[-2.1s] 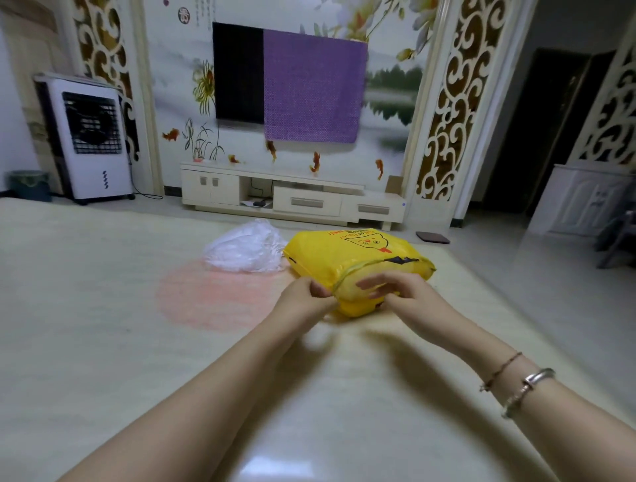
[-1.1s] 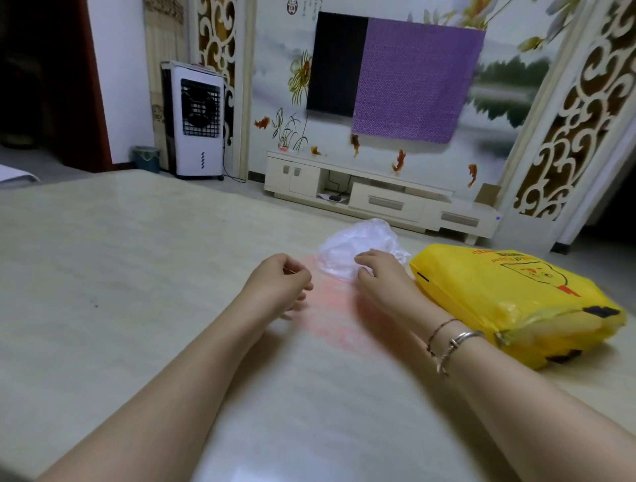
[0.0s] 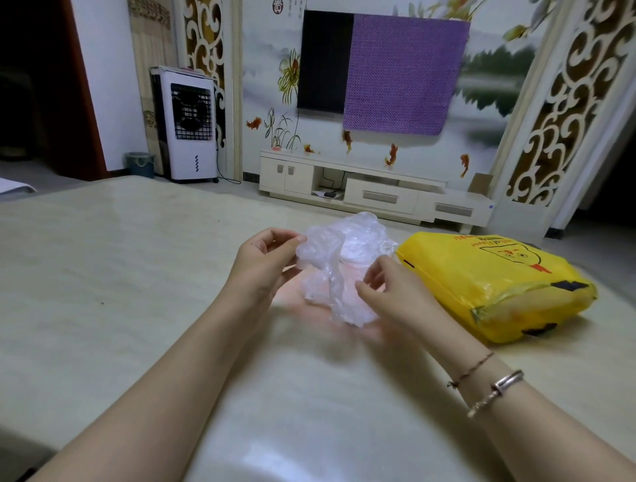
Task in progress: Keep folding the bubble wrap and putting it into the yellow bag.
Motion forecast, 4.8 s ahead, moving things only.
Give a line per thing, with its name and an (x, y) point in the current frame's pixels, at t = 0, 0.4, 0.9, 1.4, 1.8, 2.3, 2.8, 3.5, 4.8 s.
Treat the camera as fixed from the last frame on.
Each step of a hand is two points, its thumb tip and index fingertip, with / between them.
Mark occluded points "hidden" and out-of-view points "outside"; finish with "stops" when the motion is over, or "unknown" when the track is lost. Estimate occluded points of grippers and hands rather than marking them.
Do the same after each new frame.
clear plastic wrap with elastic rim: (333, 270) (312, 290) (337, 285) (380, 285) (404, 336) (358, 303) (355, 317) (354, 323) (349, 312)
left hand: (305, 241)/(302, 242) (296, 249)/(301, 243) (326, 243)/(312, 233) (339, 248)/(337, 255) (337, 228)/(339, 251) (333, 249)/(325, 255) (316, 280)/(286, 280) (355, 332)/(336, 288) (290, 289)/(286, 279)
right hand: (355, 283)/(365, 283) (320, 289)/(303, 278) (344, 260)/(330, 267) (426, 262)/(409, 263) (399, 262)/(395, 274) (384, 288)/(375, 299) (403, 283)/(408, 285) (366, 346)/(367, 287) (392, 302)/(410, 300)

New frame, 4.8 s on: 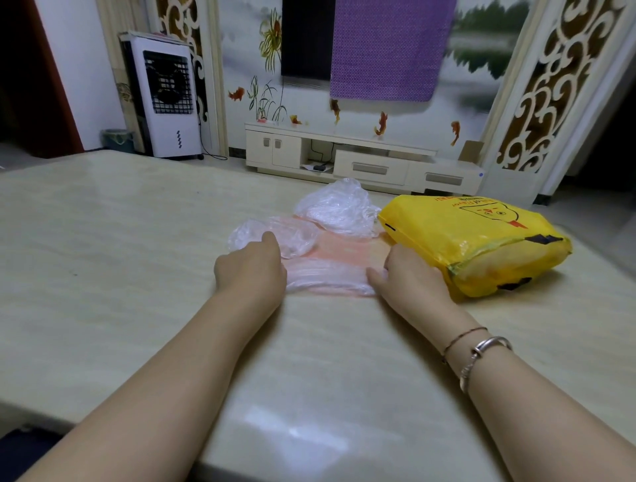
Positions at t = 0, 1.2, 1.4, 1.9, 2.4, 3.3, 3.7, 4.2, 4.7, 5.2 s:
yellow bag with chick print: (474, 241) (474, 241) (474, 241) (474, 241) (474, 241) (474, 241) (474, 241) (474, 238) (466, 230) (464, 238)
clear plastic wrap with elastic rim: (329, 275) (315, 274) (316, 284) (319, 273) (317, 279) (320, 279) (357, 264) (509, 269) hidden hidden
left hand: (268, 254)/(264, 245) (297, 261)/(292, 237) (286, 263)/(306, 241) (317, 257)/(303, 264) (310, 271)/(296, 245) (310, 270)/(305, 261) (324, 238)/(325, 242) (467, 276)/(445, 261) (445, 266)/(436, 259) (456, 264)/(433, 252)
right hand: (371, 264)/(390, 262) (339, 295)/(326, 283) (346, 301)/(331, 297) (336, 272)/(348, 286) (323, 308)/(318, 278) (326, 272)/(338, 256) (379, 270)/(392, 250) (538, 286)/(524, 275) (428, 245)/(416, 242) (525, 283)/(478, 258)

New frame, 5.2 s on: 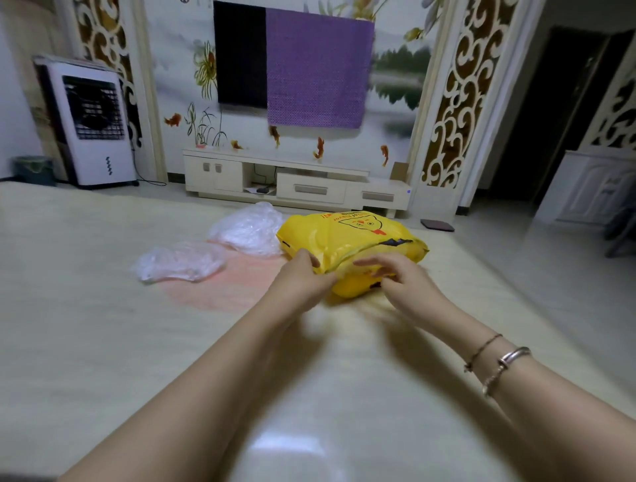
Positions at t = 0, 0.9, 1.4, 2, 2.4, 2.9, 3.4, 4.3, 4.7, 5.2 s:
clear plastic wrap with elastic rim: (179, 262) (188, 259) (193, 281) (211, 266) (223, 252) (230, 299) (201, 276) (223, 296) (225, 300) (225, 286)
left hand: (334, 271)/(320, 263) (146, 259)/(159, 251) (181, 239)/(181, 241) (199, 247)/(195, 244) (185, 240)/(165, 244) (172, 218)/(206, 255) (173, 229)/(154, 237) (184, 269)/(193, 262) (205, 311)/(203, 282) (180, 291)/(186, 292)
right hand: (385, 282)/(351, 264) (209, 260)/(206, 261) (224, 252)/(226, 252) (207, 255)/(189, 266) (251, 245)/(244, 239) (233, 236)/(237, 244) (230, 267)/(218, 277) (250, 276)/(246, 259) (259, 321)/(243, 285) (253, 274)/(248, 286)

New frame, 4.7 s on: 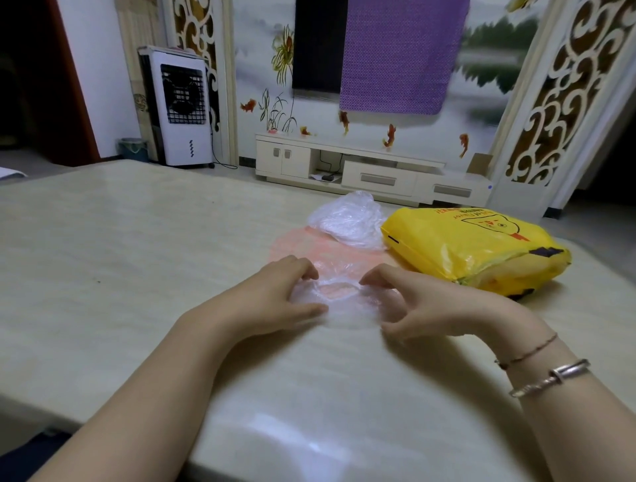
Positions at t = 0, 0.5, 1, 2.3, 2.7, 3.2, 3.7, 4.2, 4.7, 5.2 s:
clear plastic wrap with elastic rim: (340, 296) (340, 281) (337, 289) (323, 261) (324, 287) (327, 281) (329, 278) (336, 280) (338, 288) (353, 277)
left hand: (328, 306)/(322, 274) (300, 281)/(305, 283) (292, 268)/(287, 283) (298, 252)/(300, 233) (294, 264)/(301, 242) (327, 254)/(313, 272) (318, 282)/(306, 258) (343, 296)/(331, 255) (325, 280)/(323, 273) (347, 258)/(333, 268)
right hand: (384, 326)/(361, 283) (374, 272)/(368, 284) (369, 267)/(377, 277) (360, 274)/(362, 225) (355, 303)/(338, 299) (337, 276)/(358, 292) (344, 301)/(331, 282) (352, 298)/(342, 296) (350, 279)/(355, 266) (366, 274)/(373, 274)

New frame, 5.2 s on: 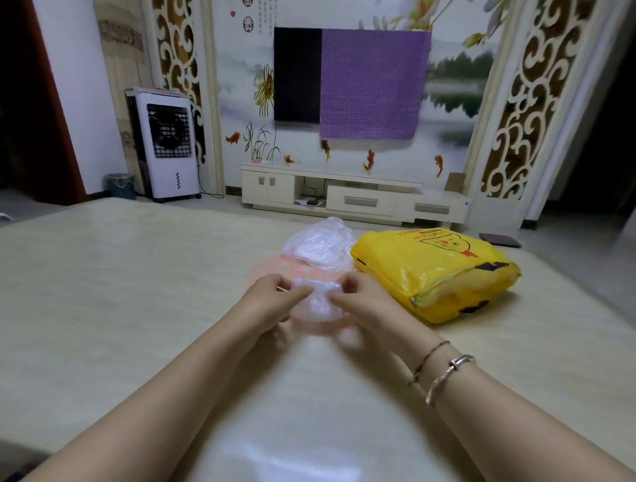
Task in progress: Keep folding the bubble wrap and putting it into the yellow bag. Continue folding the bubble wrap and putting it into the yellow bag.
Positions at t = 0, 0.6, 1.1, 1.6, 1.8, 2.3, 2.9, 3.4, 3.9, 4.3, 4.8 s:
yellow bag with chick print: (435, 270) (431, 265) (429, 267) (485, 277) (493, 280) (507, 280) stops
clear plastic wrap with elastic rim: (318, 300) (449, 290) hidden hidden hidden hidden hidden hidden hidden hidden hidden
clear plastic wrap with elastic rim: hidden hidden hidden hidden hidden hidden hidden hidden (292, 239) (303, 275) (304, 295)
left hand: (312, 283)/(300, 293) (427, 290)/(402, 286) (404, 273)/(396, 278) (425, 281)/(425, 282) (440, 280)/(438, 282) (331, 272)/(332, 267) (271, 265)/(276, 264) (256, 265)/(260, 263) (264, 261)/(265, 256) (296, 262)/(294, 261) (295, 263)/(292, 271)
right hand: (330, 296)/(335, 296) (470, 302)/(464, 296) (394, 281)/(390, 284) (442, 292)/(439, 294) (465, 306)/(450, 287) (399, 280)/(383, 289) (309, 254)/(309, 266) (299, 251)/(298, 239) (293, 237)/(291, 241) (314, 239)/(299, 244) (294, 281)/(304, 292)

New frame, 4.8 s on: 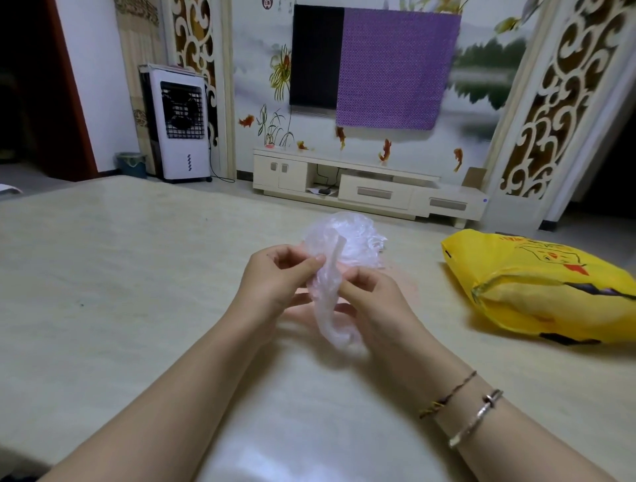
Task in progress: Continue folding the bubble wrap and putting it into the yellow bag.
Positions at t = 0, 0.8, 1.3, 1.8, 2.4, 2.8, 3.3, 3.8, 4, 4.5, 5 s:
clear plastic wrap with elastic rim: (331, 293) (345, 312) (343, 295) (331, 310) (345, 305) (346, 316) (347, 324) (362, 321) (362, 328) (357, 309) (359, 301)
left hand: (323, 256)/(319, 265) (350, 264)/(351, 281) (317, 286)/(314, 270) (329, 266)/(331, 277) (339, 261)/(338, 274) (313, 260)/(316, 237) (349, 350)/(330, 288) (358, 341)/(347, 310) (355, 355)/(345, 306) (344, 336)/(343, 301) (320, 288)/(318, 305)
right hand: (322, 276)/(332, 290) (352, 257)/(361, 269) (376, 268)/(369, 274) (353, 248)/(350, 267) (370, 265)/(373, 273) (391, 277)/(389, 260) (348, 330)/(357, 286) (376, 348)/(370, 301) (380, 354)/(365, 307) (392, 296)/(393, 307) (396, 284)/(397, 306)

